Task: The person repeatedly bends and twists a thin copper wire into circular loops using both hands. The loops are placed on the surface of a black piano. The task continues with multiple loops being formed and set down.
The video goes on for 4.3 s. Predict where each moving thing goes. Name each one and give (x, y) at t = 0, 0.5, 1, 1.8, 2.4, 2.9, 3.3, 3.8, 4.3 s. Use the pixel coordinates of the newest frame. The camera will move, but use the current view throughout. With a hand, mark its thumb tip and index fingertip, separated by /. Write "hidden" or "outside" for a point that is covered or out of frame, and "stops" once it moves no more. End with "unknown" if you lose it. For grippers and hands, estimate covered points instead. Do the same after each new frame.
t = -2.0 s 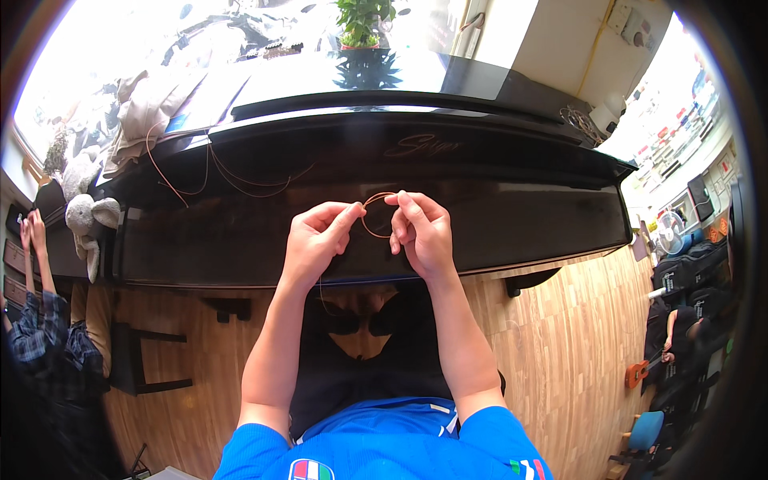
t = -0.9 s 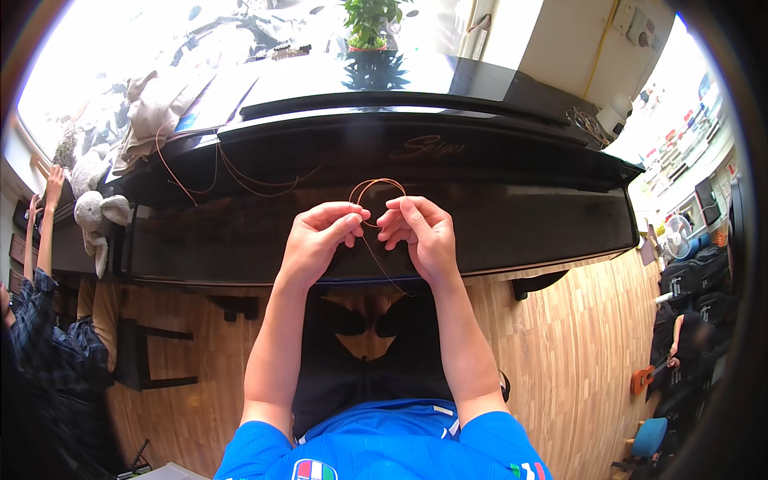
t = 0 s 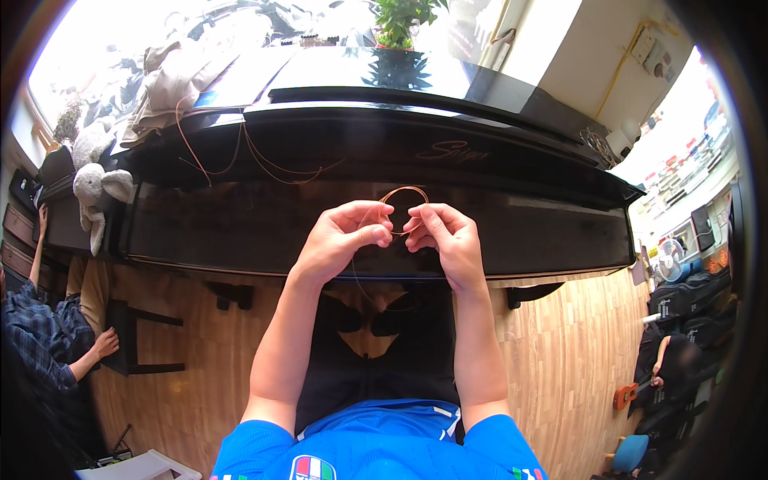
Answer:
thin copper wire: (402, 211) (390, 220) (367, 203) (382, 210) (392, 224) (403, 241) (402, 249) (398, 236) (396, 241)
left hand: (380, 223)/(391, 209) (376, 239)/(385, 238) (345, 205)/(360, 206) (349, 196)/(368, 202) (366, 200)/(382, 209) (391, 221)/(396, 227) (395, 230)/(398, 235) (386, 218)/(394, 224) (385, 216)/(394, 222)
right hand: (426, 208)/(410, 213) (404, 210)/(390, 214) (399, 299)/(377, 299) (489, 294)/(475, 282) (454, 253)/(441, 253) (420, 258)/(419, 252) (428, 219)/(423, 206) (533, 198)/(522, 180) (450, 247)/(435, 240)

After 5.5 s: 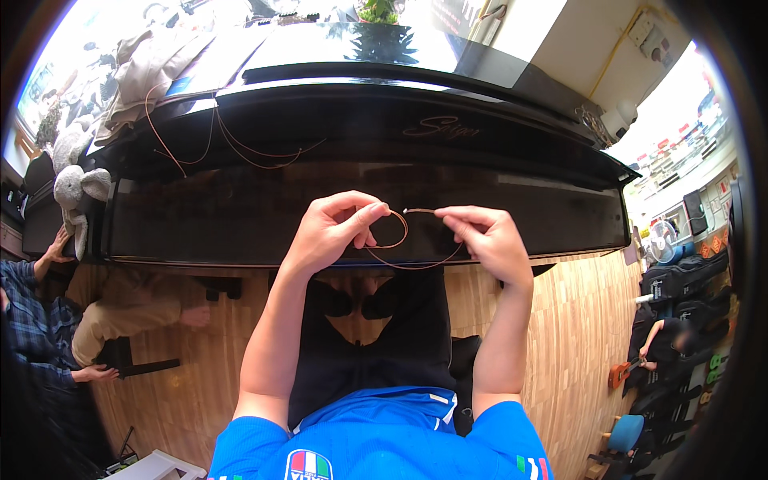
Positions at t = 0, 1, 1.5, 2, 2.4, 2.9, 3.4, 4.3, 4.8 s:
left hand: (379, 207)/(383, 213) (385, 211)/(381, 223) (380, 200)/(380, 212) (380, 194)/(382, 203) (373, 194)/(381, 201) (383, 208)/(385, 217) (390, 210)/(389, 220) (376, 203)/(380, 185) (376, 207)/(383, 205)
right hand: (449, 220)/(441, 210) (453, 186)/(445, 183) (532, 188)/(520, 180) (537, 208)/(525, 196) (452, 229)/(445, 221) (389, 240)/(398, 224) (476, 183)/(456, 169) (463, 196)/(455, 178) (407, 236)/(396, 216)

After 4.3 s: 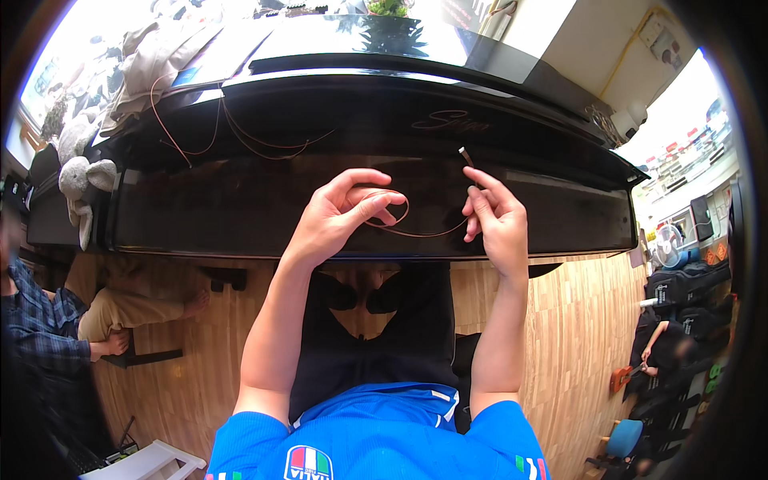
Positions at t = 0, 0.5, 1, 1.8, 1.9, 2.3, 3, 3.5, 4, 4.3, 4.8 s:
thin copper wire: (388, 210) (380, 227) (376, 234) (396, 206) (391, 211) (383, 227) (385, 217) (380, 228) (381, 229) (384, 223) (394, 216)
left hand: (383, 196)/(387, 178) (383, 200)/(390, 199) (391, 212)/(392, 188) (379, 196)/(385, 189) (381, 200)/(387, 194) (386, 209)/(392, 201) (383, 199)/(390, 191) (385, 205)/(389, 201) (389, 206)/(396, 202) (385, 201)/(385, 188) (383, 198)/(388, 195)
right hand: (471, 191)/(463, 172) (414, 230)/(403, 210) (405, 207)/(403, 191) (509, 173)/(500, 160) (478, 180)/(470, 168) (401, 236)/(399, 210) (465, 180)/(466, 158) (430, 197)/(420, 195) (404, 230)/(405, 211) (397, 209)/(402, 196) (464, 171)/(453, 163)

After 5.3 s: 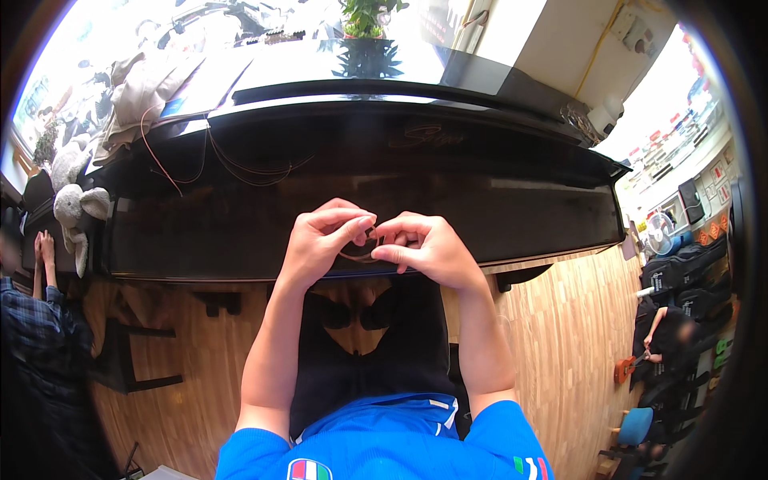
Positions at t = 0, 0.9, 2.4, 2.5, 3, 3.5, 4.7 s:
thin copper wire: (359, 244) (370, 233) (369, 235) (369, 236) (365, 235) (370, 235) (379, 233)
left hand: (366, 222)/(373, 216) (364, 214)/(373, 214) (370, 223)/(374, 210) (368, 224)/(372, 213) (358, 213)/(361, 215) (353, 209)/(356, 201) (358, 221)/(362, 208)
right hand: (378, 250)/(376, 237) (416, 191)/(415, 191) (388, 224)/(378, 221) (385, 224)/(377, 222) (380, 225)/(370, 220) (381, 231)/(376, 224) (391, 225)/(385, 220)

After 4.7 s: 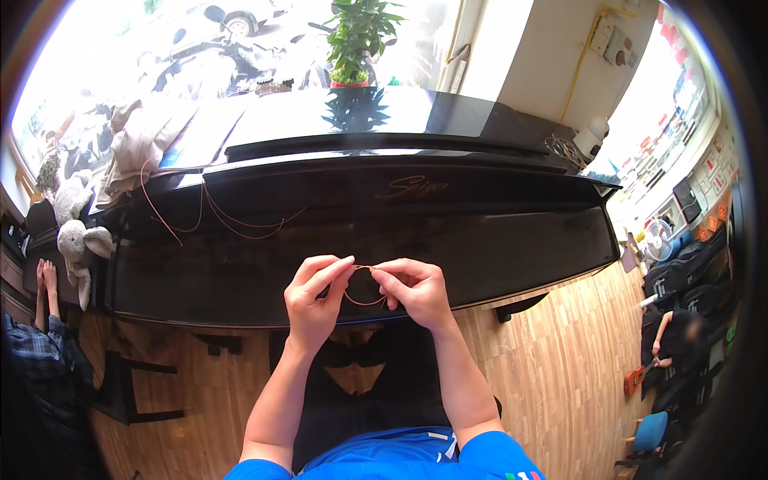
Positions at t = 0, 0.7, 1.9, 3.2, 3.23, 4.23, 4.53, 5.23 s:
thin copper wire: (365, 286) (370, 283) (363, 283) (446, 113) stops
thin copper wire: (142, 180) (142, 180) (142, 180) (142, 180) (142, 180) (175, 165) (140, 100) (187, 192)
left hand: (347, 272)/(350, 260) (353, 268)/(355, 253) (347, 274)/(349, 261) (343, 259)/(341, 246) (342, 259)/(341, 246) (179, 131)/(174, 131) (149, 38)/(145, 46) unknown
right hand: (379, 275)/(373, 270) (380, 275)/(374, 270) (380, 273)/(375, 268) (421, 152)/(423, 150) (392, 182)/(395, 176) (379, 238)/(380, 240) (372, 239)/(373, 240) (414, 99)/(551, 48)

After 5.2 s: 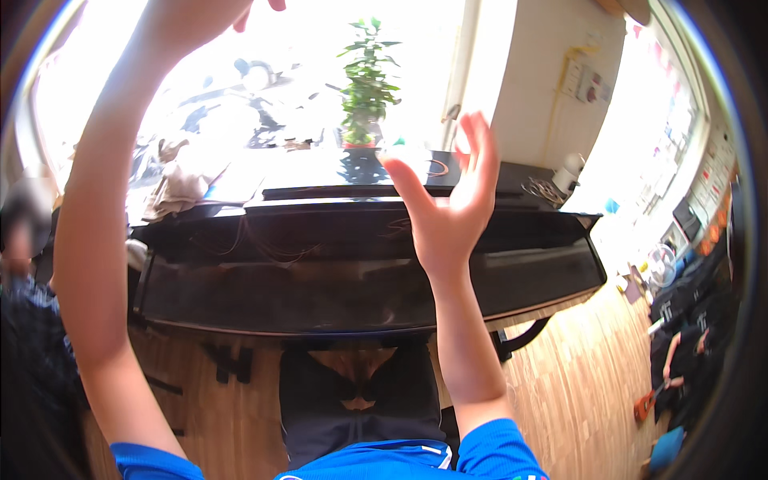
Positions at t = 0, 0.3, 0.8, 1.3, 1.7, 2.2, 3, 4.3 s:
thin copper wire: (234, 217) (261, 261) (317, 336) (367, 329) (339, 354) (336, 345) (326, 359) (324, 387)
left hand: outside (327, 166)/(326, 158) (146, 314)/(151, 326) (235, 385)/(229, 367) (384, 298)/(384, 279) (357, 274)/(360, 278) (374, 305)/(376, 296) (359, 318)/(359, 314)
right hand: (390, 160)/(476, 115) (378, 164)/(376, 172) (455, 320)/(460, 335) (442, 293)/(432, 304) (368, 294)/(366, 308) (388, 279)/(378, 292) (411, 245)/(393, 247) (372, 333)/(364, 342)

